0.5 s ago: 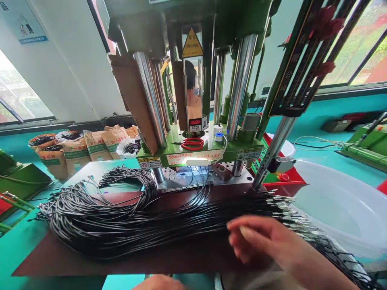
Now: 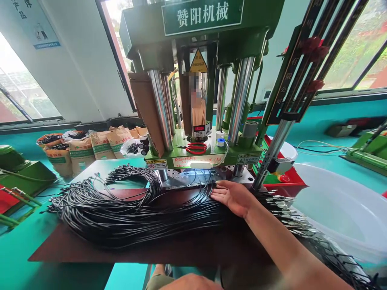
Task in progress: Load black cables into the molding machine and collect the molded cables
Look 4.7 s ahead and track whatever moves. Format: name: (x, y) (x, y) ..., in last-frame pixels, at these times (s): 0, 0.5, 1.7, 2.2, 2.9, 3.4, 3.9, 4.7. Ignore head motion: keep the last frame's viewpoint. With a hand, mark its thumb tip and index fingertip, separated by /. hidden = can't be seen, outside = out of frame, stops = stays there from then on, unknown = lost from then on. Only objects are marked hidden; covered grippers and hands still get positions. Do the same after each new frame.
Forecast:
bunch of black cables: (201, 194) (195, 194) (193, 185) stops
right hand: (216, 182)/(213, 183) (204, 187)/(203, 183) (169, 214)/(174, 209) (228, 204)/(223, 196) (204, 203)/(201, 195) (241, 207)/(233, 196) (194, 196)/(194, 198) (193, 202)/(196, 202)

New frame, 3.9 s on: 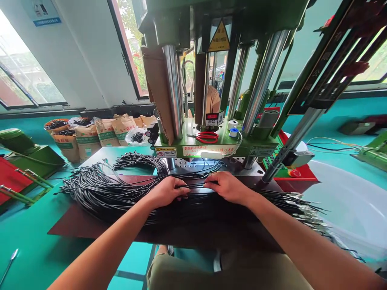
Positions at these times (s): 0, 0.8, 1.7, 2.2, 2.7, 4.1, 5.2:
bunch of black cables: (196, 188) (195, 189) (196, 192) (206, 181) (244, 235) (247, 246) (248, 255)
left hand: (192, 190)/(188, 196) (191, 190)/(189, 195) (191, 201)/(189, 197) (191, 189)/(185, 193) (231, 255)/(231, 246) (262, 233)/(254, 221) (275, 241)/(257, 225)
right hand: (203, 184)/(203, 186) (202, 190)/(205, 190) (206, 197)/(208, 195) (233, 187)/(228, 180) unknown

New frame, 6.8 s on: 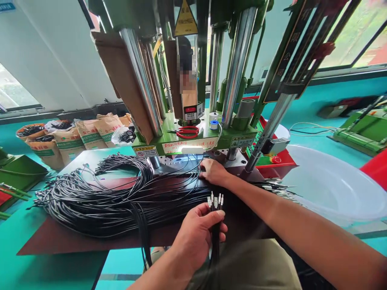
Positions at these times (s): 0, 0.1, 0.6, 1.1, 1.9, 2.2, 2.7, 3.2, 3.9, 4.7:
bunch of black cables: (215, 238) (214, 239) (220, 250) (221, 251) (219, 248) (221, 252) (222, 255) stops
metal cable holder bar: (180, 173) (191, 173) (247, 192) (236, 189) (243, 190) (240, 193) (238, 194) (235, 196) (236, 201) (234, 202)
left hand: (226, 213)/(219, 210) (227, 210)/(220, 211) (245, 215)/(236, 219) (247, 215)/(237, 222) (237, 208)/(232, 213) (243, 207)/(235, 217) (244, 208)/(236, 222) (245, 208)/(237, 221) (240, 213)/(233, 214) (241, 212)/(235, 214)
right hand: (201, 175)/(201, 171) (212, 177)/(210, 173) (260, 204)/(247, 192) (248, 199)/(236, 190) (254, 199)/(243, 189) (252, 201)/(240, 191) (250, 203)/(238, 193) (247, 204)/(236, 194) (249, 206)/(237, 198) (248, 208)/(234, 200)

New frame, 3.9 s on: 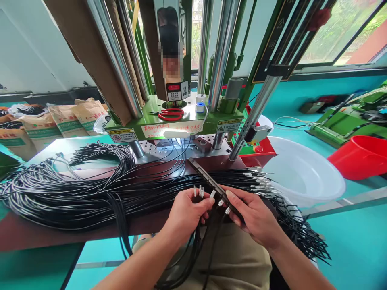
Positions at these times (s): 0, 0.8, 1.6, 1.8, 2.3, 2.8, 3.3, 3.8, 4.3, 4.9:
bunch of black cables: (197, 242) (196, 241) (197, 235) (196, 234) (197, 235) (196, 235) (197, 236) (197, 235) (197, 233) (197, 232)
left hand: (217, 199)/(212, 200) (218, 199)/(213, 201) (214, 190)/(211, 193) (214, 190)/(212, 194) (206, 181)/(205, 187) (204, 180)/(200, 189) (206, 180)/(203, 188) (192, 182)/(186, 187) (201, 175)/(196, 180) (204, 176)/(200, 182)

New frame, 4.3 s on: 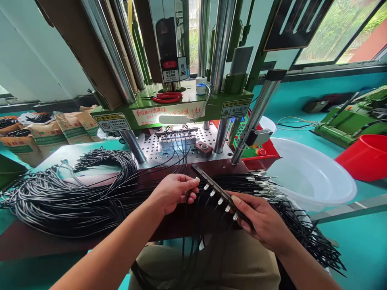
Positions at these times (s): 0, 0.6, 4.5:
bunch of black cables: (177, 166) (177, 166) (169, 156)
bunch of black cables: (200, 242) (200, 241) (206, 200)
metal cable holder bar: (220, 194) (217, 194) (213, 168)
left hand: (202, 181)/(197, 187) (206, 182)/(201, 188) (177, 147)/(181, 147)

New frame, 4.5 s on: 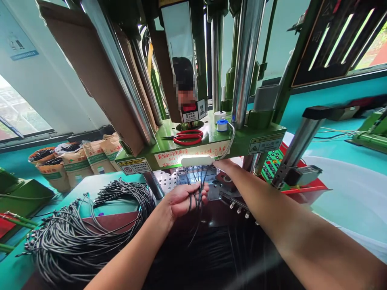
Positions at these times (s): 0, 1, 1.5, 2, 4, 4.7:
bunch of black cables: (197, 201) (121, 187) (80, 179) (123, 195) hidden hidden
bunch of black cables: (239, 246) (239, 246) (239, 246) (249, 256) (207, 211) (202, 225)
metal cable holder bar: (242, 205) (242, 205) (242, 205) (253, 213) (195, 169) hidden
metal cable holder bar: hidden (198, 165) (192, 183) (186, 201) stops

